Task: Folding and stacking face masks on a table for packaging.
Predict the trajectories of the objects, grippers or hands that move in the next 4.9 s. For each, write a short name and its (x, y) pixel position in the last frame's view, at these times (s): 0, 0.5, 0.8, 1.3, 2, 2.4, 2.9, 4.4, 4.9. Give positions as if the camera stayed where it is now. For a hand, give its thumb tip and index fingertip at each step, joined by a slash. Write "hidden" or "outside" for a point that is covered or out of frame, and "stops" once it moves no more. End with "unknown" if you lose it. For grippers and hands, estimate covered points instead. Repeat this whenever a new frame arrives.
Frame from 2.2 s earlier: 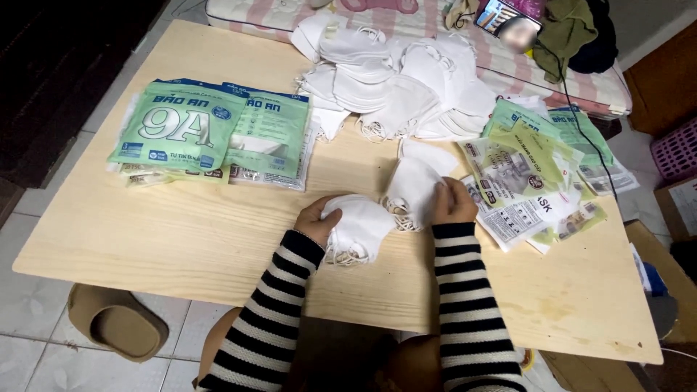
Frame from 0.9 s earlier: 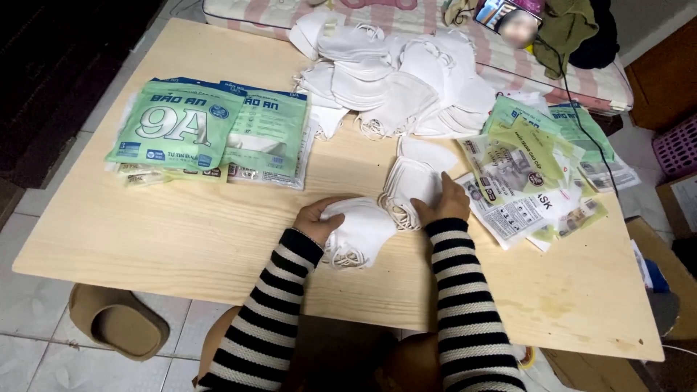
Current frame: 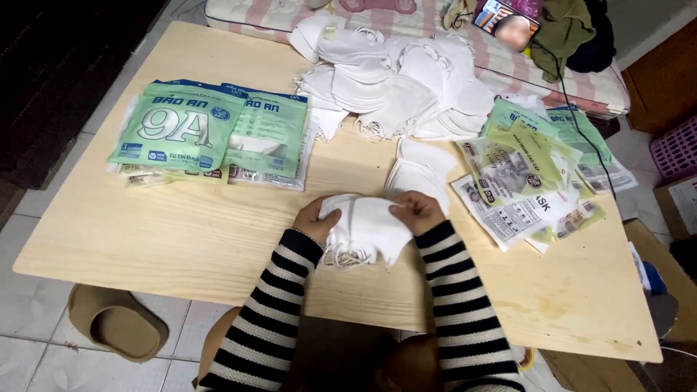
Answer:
single white face mask: (380, 226) (362, 232) (364, 235) (364, 232) (363, 233) (363, 233) (361, 232) hidden hidden
left hand: (339, 210)/(339, 197) (347, 216)/(344, 203) (348, 219)/(346, 204) (346, 214)/(343, 197) (343, 212)/(342, 198) (342, 215)/(341, 200) (343, 213)/(340, 201) (316, 184)/(333, 183) (312, 187)/(326, 186)
right hand: (389, 208)/(395, 201) (388, 199)/(386, 198) (399, 199)/(400, 194) (429, 198)/(452, 178) (427, 201)/(451, 181) (426, 202)/(443, 188) (433, 199)/(433, 193) (346, 252)/(365, 202) (356, 215)/(351, 210)

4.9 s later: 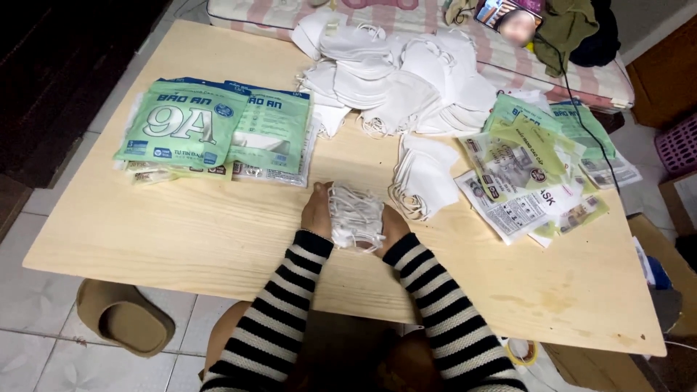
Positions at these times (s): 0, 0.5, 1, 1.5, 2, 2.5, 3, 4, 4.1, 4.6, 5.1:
thick stack of white face masks: (355, 218) (361, 221) (354, 213) (362, 211) (349, 239) (347, 243) (353, 248) (352, 240) stops
left hand: (315, 182)/(329, 181) (314, 182)/(324, 184) (342, 204)/(337, 191) (344, 203)/(333, 174) (331, 186)/(339, 201) (340, 193)/(350, 208) (355, 189)/(370, 207) (310, 214)/(331, 228) (302, 219)/(324, 233) (292, 235)/(314, 247) (348, 187)/(368, 204)
right hand: (359, 210)/(354, 205) (367, 202)/(368, 202) (402, 212)/(398, 193) (372, 218)/(382, 203) (350, 266)/(349, 222) (363, 249)/(358, 224) (369, 238)/(366, 219) (370, 235)/(362, 225) (368, 239)/(362, 226) (364, 237)/(360, 219) (364, 232)/(356, 221)

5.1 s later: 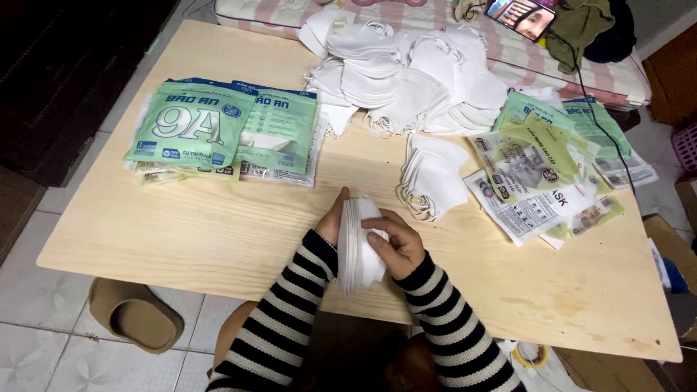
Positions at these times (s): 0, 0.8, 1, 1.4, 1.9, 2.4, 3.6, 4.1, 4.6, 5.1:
thick stack of white face masks: (358, 243) (359, 243) (359, 243) (360, 243) (359, 242) (360, 241) (363, 241) (387, 205) (372, 200) (377, 202)
left hand: (354, 189)/(375, 206) (352, 188)/(368, 206) (352, 188)/(369, 206) (349, 189)/(371, 204) (346, 192)/(368, 209) (349, 190)/(369, 207) (350, 184)/(352, 200) (363, 198)/(352, 207) (365, 216)/(356, 199) (376, 219)/(366, 196)
right hand: (370, 235)/(362, 224) (361, 239)/(364, 220) (364, 237)/(365, 218) (366, 233)/(362, 217) (373, 230)/(368, 211) (362, 240)/(365, 216) (371, 235)/(380, 197) (406, 210)/(434, 180) (378, 228)/(396, 187) (402, 185)/(391, 185)

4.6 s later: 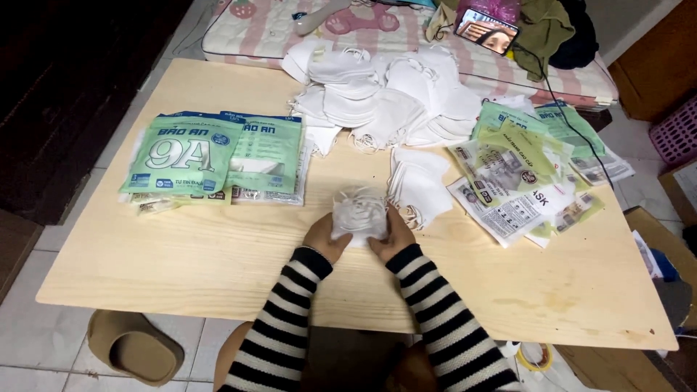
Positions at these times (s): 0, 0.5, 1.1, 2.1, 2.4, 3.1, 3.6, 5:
thick stack of white face masks: (359, 215) (365, 216) (365, 220) (365, 219) (363, 221) (332, 204) (302, 192) (374, 244)
yellow-green plastic mask bag: (502, 168) (502, 168) (502, 168) (502, 168) (502, 168) (502, 168) (503, 175) (373, 227)
left hand: (354, 230)/(344, 215) (364, 232)/(354, 211) (354, 234)/(348, 215) (353, 234)/(346, 210) (354, 244)/(346, 213) (342, 220)/(340, 214) (319, 209)/(316, 195) (369, 267)/(373, 261)
right hand: (367, 241)/(382, 200) (388, 198)/(378, 199) (393, 201)/(384, 200) (385, 193)/(373, 194) (386, 206)/(381, 197) (457, 198)/(466, 189) (480, 211)/(498, 191) (385, 263)/(376, 242)

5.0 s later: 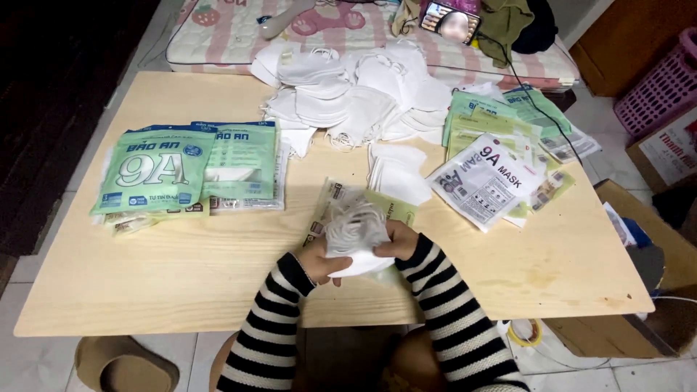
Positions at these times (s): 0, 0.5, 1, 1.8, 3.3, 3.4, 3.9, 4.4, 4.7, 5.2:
thick stack of white face masks: (356, 236) (430, 182) (435, 188) (376, 217) (353, 246) (353, 246) (351, 241) (355, 230) (346, 248) (355, 231)
yellow-green plastic mask bag: (354, 220) (355, 227) (347, 220) (321, 253) (300, 252) (300, 254) (286, 246) (310, 223) (296, 261) (291, 241)
left hand: (353, 260)/(356, 253) (375, 239)/(367, 249) (402, 279)/(386, 265) (362, 258)/(354, 265) (349, 252)/(344, 217) (351, 253)/(348, 220) (336, 246)/(329, 213) (337, 245)/(330, 213) (348, 251)/(343, 219) (333, 247)/(325, 213)
right hand: (368, 254)/(358, 235) (428, 179)/(435, 170) (445, 190)/(450, 178) (378, 221)/(380, 204) (347, 250)/(346, 239) (346, 250)/(344, 242) (344, 246)/(344, 239) (354, 225)/(355, 215) (355, 246)/(353, 231) (353, 235)/(348, 215)

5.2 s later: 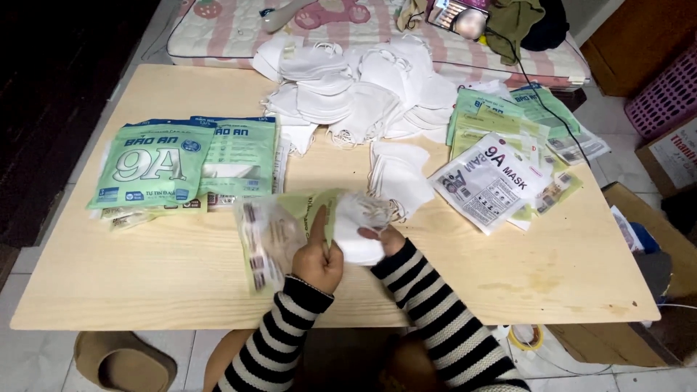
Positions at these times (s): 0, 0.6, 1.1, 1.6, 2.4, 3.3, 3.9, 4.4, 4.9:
thick stack of white face masks: (355, 229) (330, 242) (322, 263) (344, 271) (200, 168) (190, 165) stops
yellow-green plastic mask bag: (289, 237) (296, 243) (324, 264) (346, 272) (193, 166) (194, 159) stops
thin bunch of white face masks: hidden hidden hidden hidden (397, 187) (388, 191) (387, 197) (350, 233) (348, 240)
left hand: (332, 245)/(323, 210) (343, 253)/(333, 216) (384, 283)/(395, 248) (311, 257)/(269, 223) (188, 196)/(197, 169) (343, 223)/(341, 215) (331, 216)/(326, 210) (327, 215)/(335, 211) (335, 218)/(340, 218)
right hand: (352, 233)/(348, 212) (344, 247)/(337, 232) (349, 243)/(342, 238) (351, 232)/(344, 230) (394, 208)/(397, 204) (403, 191)/(409, 175) (396, 192)/(406, 177) (361, 218)/(361, 201) (347, 229)/(347, 209)

